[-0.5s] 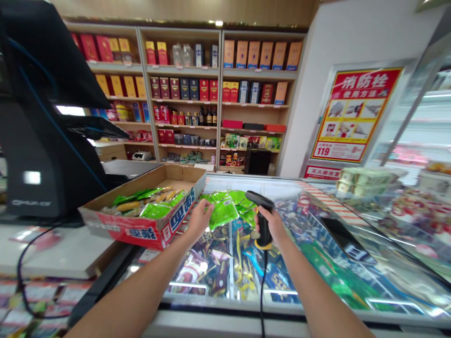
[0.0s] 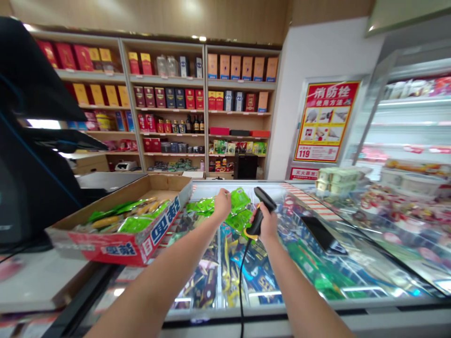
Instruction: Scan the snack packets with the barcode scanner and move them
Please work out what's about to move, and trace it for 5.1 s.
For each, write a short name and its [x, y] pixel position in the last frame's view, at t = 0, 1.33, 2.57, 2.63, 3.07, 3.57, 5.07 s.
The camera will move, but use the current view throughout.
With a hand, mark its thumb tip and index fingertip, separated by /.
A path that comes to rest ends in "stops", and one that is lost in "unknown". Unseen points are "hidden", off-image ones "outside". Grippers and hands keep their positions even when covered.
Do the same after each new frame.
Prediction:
black barcode scanner: [261, 210] [257, 211] [241, 223] [241, 223] [248, 215] [256, 211] [243, 218]
green snack packet: hidden [149, 202] [208, 213] [208, 212] [209, 209] [227, 198] hidden
left hand: [228, 195]/[229, 195] [138, 192]/[134, 193] [203, 213]/[197, 210] [203, 213]/[197, 210] [202, 211]/[195, 209] [224, 197]/[216, 195] unknown
right hand: [259, 201]/[259, 206] [254, 203]/[254, 208] [233, 217]/[235, 226] [233, 217]/[235, 226] [243, 208]/[244, 214] [253, 203]/[253, 211] [237, 214]/[236, 218]

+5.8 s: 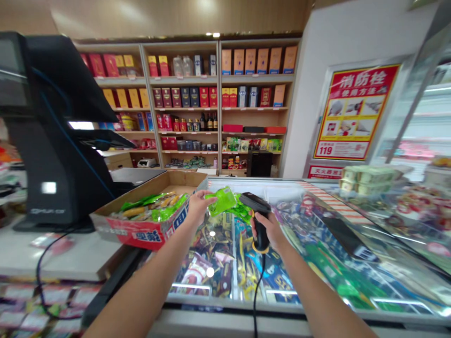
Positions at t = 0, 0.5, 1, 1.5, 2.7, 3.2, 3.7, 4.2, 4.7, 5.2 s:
black barcode scanner: [259, 217] [256, 221] [257, 221] [288, 207] [259, 217] [260, 215] [260, 215] [257, 219] [256, 219] [271, 208]
green snack packet: [222, 201] [220, 209] [221, 210] [242, 202] hidden hidden hidden hidden hidden hidden
green snack packet: hidden hidden hidden hidden hidden [140, 201] [190, 177] [217, 205] [221, 207] [233, 208]
left hand: [218, 198]/[211, 194] [217, 206]/[212, 203] [218, 207]/[213, 204] [239, 197]/[232, 195] unknown
right hand: [253, 213]/[251, 216] [249, 216]/[249, 222] [250, 214]/[250, 221] [290, 197]/[285, 203] [254, 210]/[252, 213] [256, 209]/[254, 213] [256, 209]/[253, 213] [251, 214]/[249, 218] [249, 216]/[250, 224] [267, 203]/[264, 207]

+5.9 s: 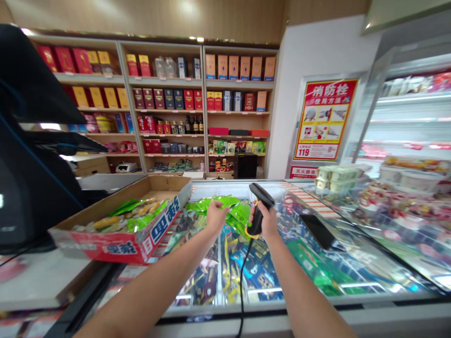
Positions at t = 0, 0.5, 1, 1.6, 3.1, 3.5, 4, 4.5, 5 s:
black barcode scanner: [259, 207] [242, 218] [242, 217] [242, 217] [240, 221] [266, 207] [257, 208] [239, 222] [239, 222]
green snack packet: [127, 207] [127, 207] [138, 201] [147, 199] [203, 211] [221, 201] [228, 204] hidden hidden
right hand: [258, 201]/[255, 204] [237, 214]/[236, 218] [238, 213]/[236, 218] [237, 213]/[236, 218] [234, 214]/[234, 221] [263, 198]/[263, 204] [255, 201]/[254, 207] [234, 216]/[233, 220] [234, 216]/[233, 221]

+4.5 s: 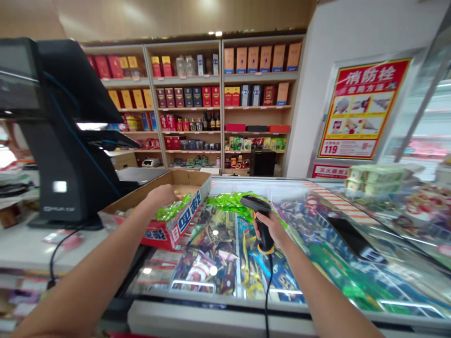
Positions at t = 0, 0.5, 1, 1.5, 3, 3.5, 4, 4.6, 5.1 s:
black barcode scanner: [261, 219] [261, 219] [261, 219] [259, 220] [276, 206] [261, 220] stops
green snack packet: hidden [182, 204] [206, 186] [223, 208] [249, 201] hidden hidden hidden hidden
green snack packet: hidden hidden hidden hidden hidden hidden [184, 198] [220, 198] [222, 208]
left hand: [181, 201]/[175, 200] [176, 216]/[175, 209] [199, 190]/[194, 188] [219, 209]/[213, 207] [244, 196]/[238, 190] [190, 196]/[185, 196] [184, 185]/[182, 182] [213, 197]/[206, 197] [218, 210]/[211, 207]
right hand: [256, 212]/[254, 217] [256, 213]/[254, 218] [256, 213]/[254, 217] [253, 216]/[252, 221] [275, 200]/[272, 203] [255, 213]/[253, 218] [255, 214]/[253, 219] stops

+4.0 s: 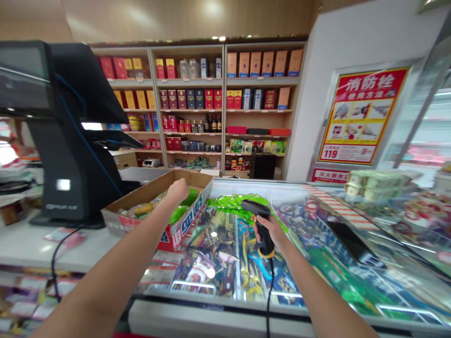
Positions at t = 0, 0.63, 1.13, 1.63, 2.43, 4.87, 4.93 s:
black barcode scanner: [261, 223] [261, 222] [259, 223] [260, 224] [292, 209] [265, 216] [265, 216]
green snack packet: [186, 199] [222, 200] [223, 209] [224, 210] [247, 196] hidden hidden
left hand: [186, 185]/[184, 182] [214, 198]/[208, 198] [220, 211]/[212, 208] [219, 211]/[213, 209] [243, 191]/[240, 190] unknown
right hand: [256, 216]/[254, 221] [256, 216]/[253, 221] [253, 218]/[253, 223] [253, 218]/[253, 225] [294, 200]/[289, 205] [261, 211]/[259, 215] [260, 211]/[258, 215]

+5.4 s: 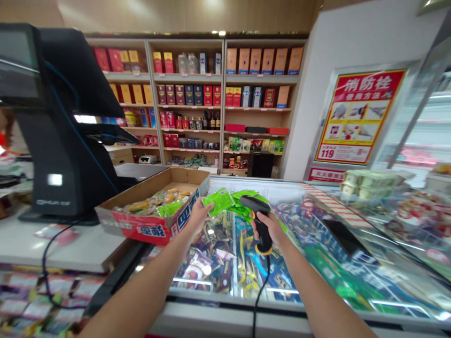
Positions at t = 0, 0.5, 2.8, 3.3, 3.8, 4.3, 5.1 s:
black barcode scanner: [260, 220] [257, 222] [238, 204] [242, 208] [244, 211] [243, 212] [267, 197]
green snack packet: [218, 202] [222, 210] hidden hidden hidden hidden hidden
green snack packet: [170, 208] [170, 208] [175, 205] [208, 181] [211, 198] [212, 200] [236, 194]
left hand: [218, 201]/[209, 200] [222, 213]/[213, 207] [181, 191]/[173, 191] [206, 190]/[199, 185] [204, 199]/[201, 199] [206, 201]/[203, 199] [232, 193]/[223, 188]
right hand: [256, 212]/[252, 217] [251, 215]/[250, 223] [235, 199]/[233, 204] [238, 203]/[236, 207] [238, 204]/[238, 210] [236, 206]/[237, 214] [268, 189]/[265, 193]

